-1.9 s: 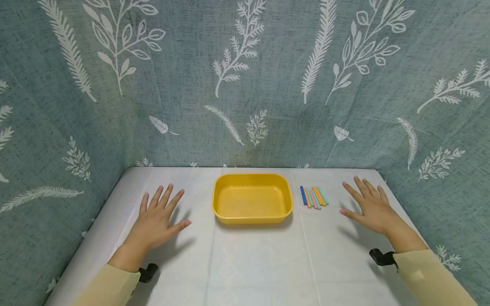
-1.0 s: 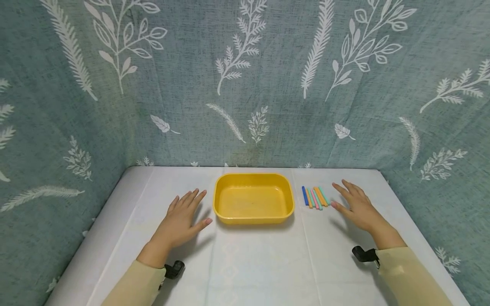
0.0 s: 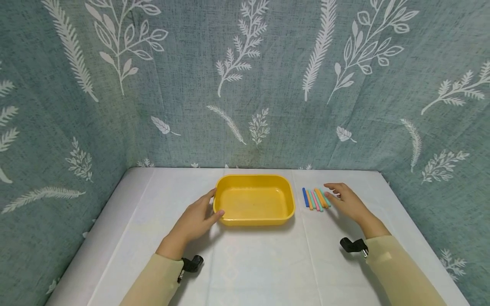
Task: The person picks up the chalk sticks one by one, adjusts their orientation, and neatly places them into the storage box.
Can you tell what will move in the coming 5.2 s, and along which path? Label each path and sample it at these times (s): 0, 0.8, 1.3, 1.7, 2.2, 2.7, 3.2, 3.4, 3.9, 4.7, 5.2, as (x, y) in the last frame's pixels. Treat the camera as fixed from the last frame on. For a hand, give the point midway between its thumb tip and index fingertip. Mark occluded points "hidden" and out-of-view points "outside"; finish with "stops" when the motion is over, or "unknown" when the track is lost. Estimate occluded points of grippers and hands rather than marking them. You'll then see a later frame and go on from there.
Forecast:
mint green chalk stick: (325, 198) (325, 198) (326, 199) (327, 200) (329, 201) (332, 201) (333, 203) (335, 204) (336, 199) (324, 188) (306, 180)
right hand: (318, 188) (316, 188) (314, 189) (315, 193) (320, 197) (322, 196) (324, 197) (325, 197) (326, 190) (317, 179) (298, 172)

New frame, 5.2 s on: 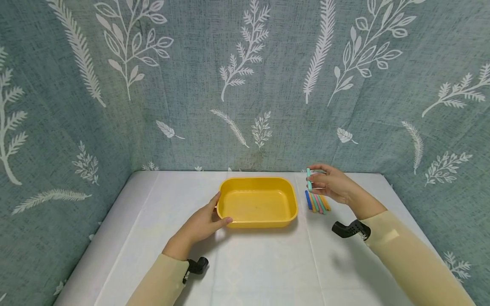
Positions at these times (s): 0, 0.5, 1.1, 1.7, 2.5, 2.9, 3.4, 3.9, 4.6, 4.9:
mint green chalk stick: (309, 180) (290, 178) (269, 180) (252, 190) (242, 197) (238, 204) (237, 206) (237, 206) (228, 208) (228, 208)
right hand: (301, 173) (282, 172) (261, 175) (245, 184) (233, 194) (230, 200) (229, 202) (229, 202) (230, 200) (232, 197)

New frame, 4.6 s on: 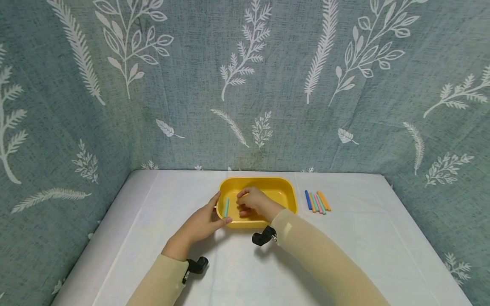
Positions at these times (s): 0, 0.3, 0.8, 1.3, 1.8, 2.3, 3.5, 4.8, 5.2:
right hand: (230, 199) (232, 197) (235, 194) (244, 190) (258, 190) (280, 187) (321, 186) (316, 193) (315, 195)

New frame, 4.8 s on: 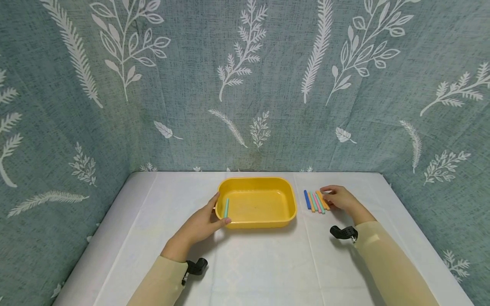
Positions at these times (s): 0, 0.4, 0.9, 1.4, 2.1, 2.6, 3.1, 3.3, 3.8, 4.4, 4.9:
orange chalk stick: (325, 201) (325, 201) (326, 202) (332, 206) (332, 205) (336, 201) (334, 195) (331, 194) (321, 190) (297, 183) (277, 187)
right hand: (314, 193) (314, 194) (316, 198) (320, 201) (322, 197) (327, 193) (326, 187) (322, 186) (313, 181) (289, 175) (269, 179)

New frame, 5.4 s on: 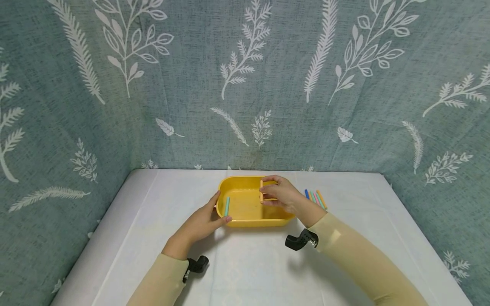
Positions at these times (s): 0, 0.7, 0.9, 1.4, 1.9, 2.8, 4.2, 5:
orange chalk stick: (261, 191) (248, 197) (246, 200) (241, 203) (239, 204) (237, 206) (230, 207) (230, 207)
right hand: (254, 184) (241, 191) (239, 192) (234, 196) (231, 197) (230, 201) (232, 198) (242, 190)

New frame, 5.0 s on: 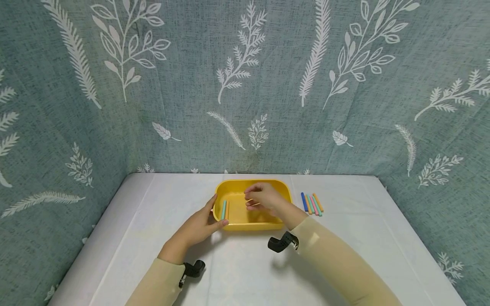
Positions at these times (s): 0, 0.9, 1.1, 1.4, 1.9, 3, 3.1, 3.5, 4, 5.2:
right hand: (239, 194) (273, 186) (283, 184) (297, 183) (309, 188) (308, 195) (308, 195) (308, 197) (311, 201) (315, 197)

